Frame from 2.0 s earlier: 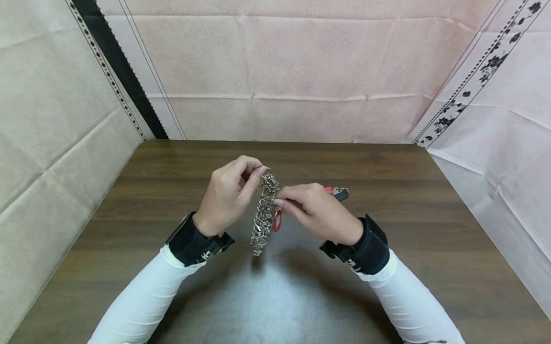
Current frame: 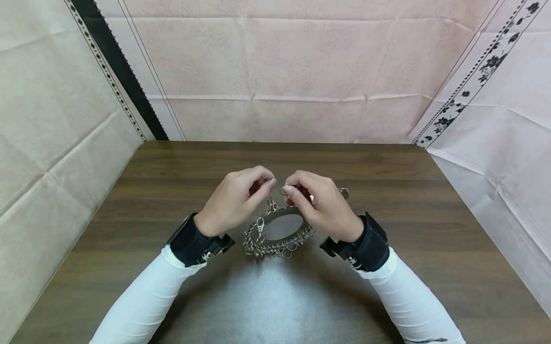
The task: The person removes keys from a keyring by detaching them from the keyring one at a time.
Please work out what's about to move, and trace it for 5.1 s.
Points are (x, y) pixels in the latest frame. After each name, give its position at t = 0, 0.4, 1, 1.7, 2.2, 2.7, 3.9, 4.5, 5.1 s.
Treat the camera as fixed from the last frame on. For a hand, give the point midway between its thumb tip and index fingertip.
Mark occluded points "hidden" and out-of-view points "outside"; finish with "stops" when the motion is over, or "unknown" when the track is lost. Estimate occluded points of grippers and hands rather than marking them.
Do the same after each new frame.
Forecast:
large metal key organizer ring with clips: (281, 228) (279, 226) (276, 224) (277, 222) (278, 225) (279, 228) (278, 217) (281, 220) (282, 222)

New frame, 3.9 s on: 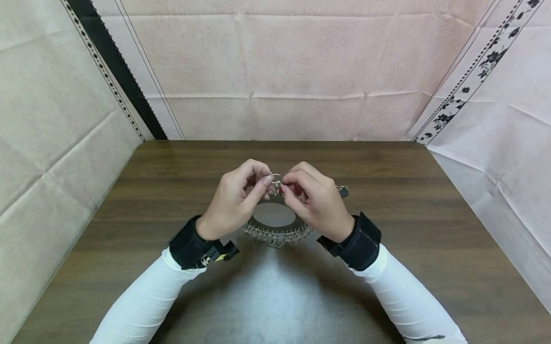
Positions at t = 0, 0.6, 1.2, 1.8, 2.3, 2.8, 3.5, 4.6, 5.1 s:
large metal key organizer ring with clips: (275, 216) (279, 219) (280, 221) (281, 223) (277, 222) (273, 225) (274, 227) (274, 232) (275, 236)
red key tag: (282, 192) (283, 194) (285, 197) (284, 199) (279, 195) (282, 196) (283, 199) (285, 200) (286, 203)

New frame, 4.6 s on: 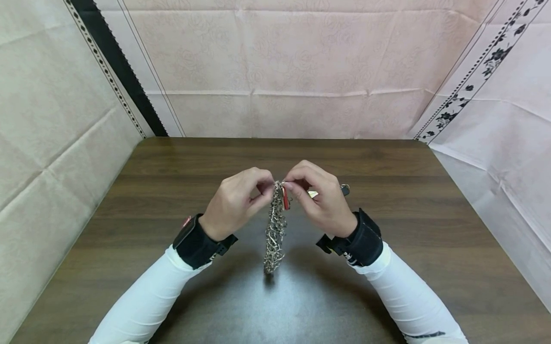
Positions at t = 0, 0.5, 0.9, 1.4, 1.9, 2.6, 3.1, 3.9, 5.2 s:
red key tag: (286, 199) (287, 201) (279, 196) (278, 179) (280, 175) (283, 170) (282, 167) hidden (279, 191)

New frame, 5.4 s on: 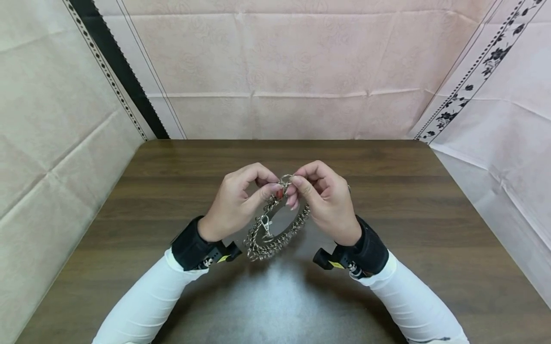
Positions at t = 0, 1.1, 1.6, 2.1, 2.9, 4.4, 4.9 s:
right hand: (292, 182) (291, 181) (284, 190) (281, 190) (285, 187) unknown

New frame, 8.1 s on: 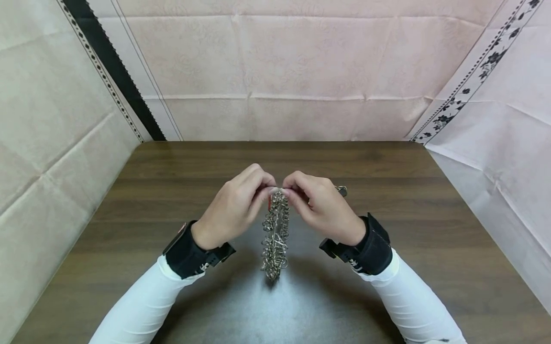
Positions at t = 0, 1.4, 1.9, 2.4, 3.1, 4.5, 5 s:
large metal key organizer ring with clips: (275, 235) (274, 233) (275, 234) (276, 234) (272, 230) (273, 226) (277, 222)
left hand: (272, 190) (268, 186) (268, 187) (268, 188) (271, 186) (268, 184) (266, 180)

